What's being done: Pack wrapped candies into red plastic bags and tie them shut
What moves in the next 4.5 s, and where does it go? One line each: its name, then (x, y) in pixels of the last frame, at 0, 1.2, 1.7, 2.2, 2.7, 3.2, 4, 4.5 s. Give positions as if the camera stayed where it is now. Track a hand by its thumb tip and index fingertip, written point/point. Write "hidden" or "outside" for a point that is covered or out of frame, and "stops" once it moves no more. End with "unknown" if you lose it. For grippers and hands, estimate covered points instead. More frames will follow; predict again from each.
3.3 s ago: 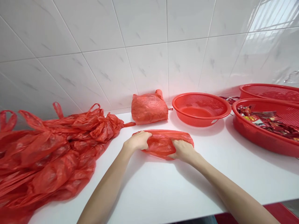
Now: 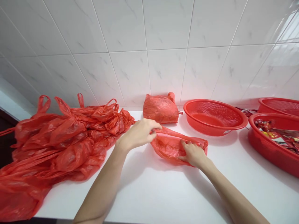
open red plastic bag: (177, 147) (177, 140) (175, 143) (174, 142) (173, 142) (170, 146) (173, 145) (178, 143)
left hand: (155, 135)/(163, 137) (175, 147)/(175, 150) (203, 190)/(207, 187) (189, 172)/(194, 155) (191, 165)/(196, 163) (156, 139)/(158, 139) (151, 139)/(161, 133) (159, 134)/(170, 132)
right hand: (180, 157)/(181, 143) (194, 130)/(191, 130) (201, 125)/(199, 126) (195, 131)/(195, 129) (188, 143)/(185, 137) (184, 156)/(179, 143) (188, 156)/(189, 146) (188, 155)/(191, 141)

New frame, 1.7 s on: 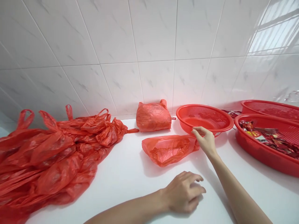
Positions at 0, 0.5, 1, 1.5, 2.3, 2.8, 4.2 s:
left hand: (200, 197)/(204, 192) (185, 179)/(188, 160) (186, 171)/(190, 168) (150, 148)/(153, 147) (145, 148)/(155, 140) (153, 142)/(164, 139) (162, 154)/(166, 149)
right hand: (192, 130)/(191, 131) (188, 136)/(188, 134) (182, 149)/(179, 143) (179, 163)/(174, 149) (184, 162)/(183, 152) (183, 161)/(185, 146) (183, 154)/(179, 148)

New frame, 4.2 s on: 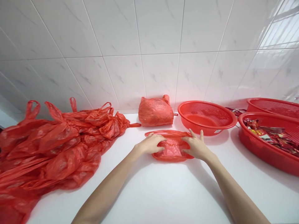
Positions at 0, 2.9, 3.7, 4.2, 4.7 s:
open red plastic bag: (171, 146) (171, 145) (171, 145) (158, 143) (159, 146)
left hand: (163, 149)/(167, 144) (198, 194)/(198, 192) (197, 190)/(197, 190) (173, 169)/(176, 167) (161, 153)/(157, 161)

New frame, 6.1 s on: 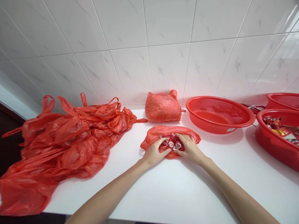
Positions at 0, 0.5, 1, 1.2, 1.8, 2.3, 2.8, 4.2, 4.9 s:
handful of wrapped candies: (171, 142) (170, 140) (170, 141) (171, 141) (168, 135) stops
red candy with round white label: (171, 144) (164, 140) (162, 142) (163, 143) (169, 145) (169, 143) (168, 144) (169, 148) (169, 148)
left hand: (168, 148)/(168, 139) (158, 139)/(161, 135) (161, 142)/(161, 135) (162, 144)/(161, 136) (168, 146)/(167, 141) (168, 148)/(165, 139) (167, 148)/(165, 140) (162, 143)/(163, 136) (159, 140)/(160, 133)
right hand: (176, 149)/(172, 135) (180, 145)/(174, 134) (178, 147)/(175, 134) (177, 147)/(173, 135) (171, 145)/(173, 147) (172, 143)/(175, 148) (172, 144)/(173, 150) (171, 148)/(172, 146) (175, 146)/(172, 150)

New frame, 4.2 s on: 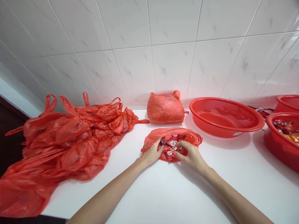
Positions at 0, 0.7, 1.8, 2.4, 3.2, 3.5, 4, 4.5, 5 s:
dark brown wrapped candy: (164, 142) (160, 141) (171, 151) (167, 151) hidden hidden hidden hidden hidden
left hand: (164, 146)/(165, 138) (161, 142)/(162, 135) (171, 149)/(169, 142) (165, 141)/(165, 146) (162, 153)/(166, 141) (163, 148)/(165, 148) (161, 154)/(167, 140) (161, 156)/(166, 137) (161, 156)/(163, 134)
right hand: (174, 151)/(174, 149) (178, 150)/(175, 153) (171, 148)/(172, 153) (172, 149)/(172, 155) (182, 146)/(179, 140) (184, 144)/(182, 137) (184, 143)/(185, 133) (180, 149)/(181, 134) (185, 144)/(184, 141)

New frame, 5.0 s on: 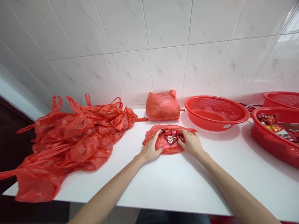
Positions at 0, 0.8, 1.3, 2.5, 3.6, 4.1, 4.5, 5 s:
dark red candy with white heart label: hidden (169, 141) (173, 143) (168, 140) (166, 137) (166, 136) (167, 141) (169, 138)
left hand: (159, 149)/(161, 129) (166, 147)/(168, 136) (161, 137)/(165, 136) (165, 137)/(166, 141) (166, 141)/(162, 132) (167, 139)/(169, 139) (168, 144)/(169, 144) (170, 140)/(171, 145)
right hand: (180, 137)/(180, 135) (172, 139)/(171, 141) (175, 138)/(173, 134) (173, 138)/(176, 144) (169, 141)/(172, 147) (168, 140)/(169, 146) (168, 144)/(171, 150) (169, 141)/(174, 147)

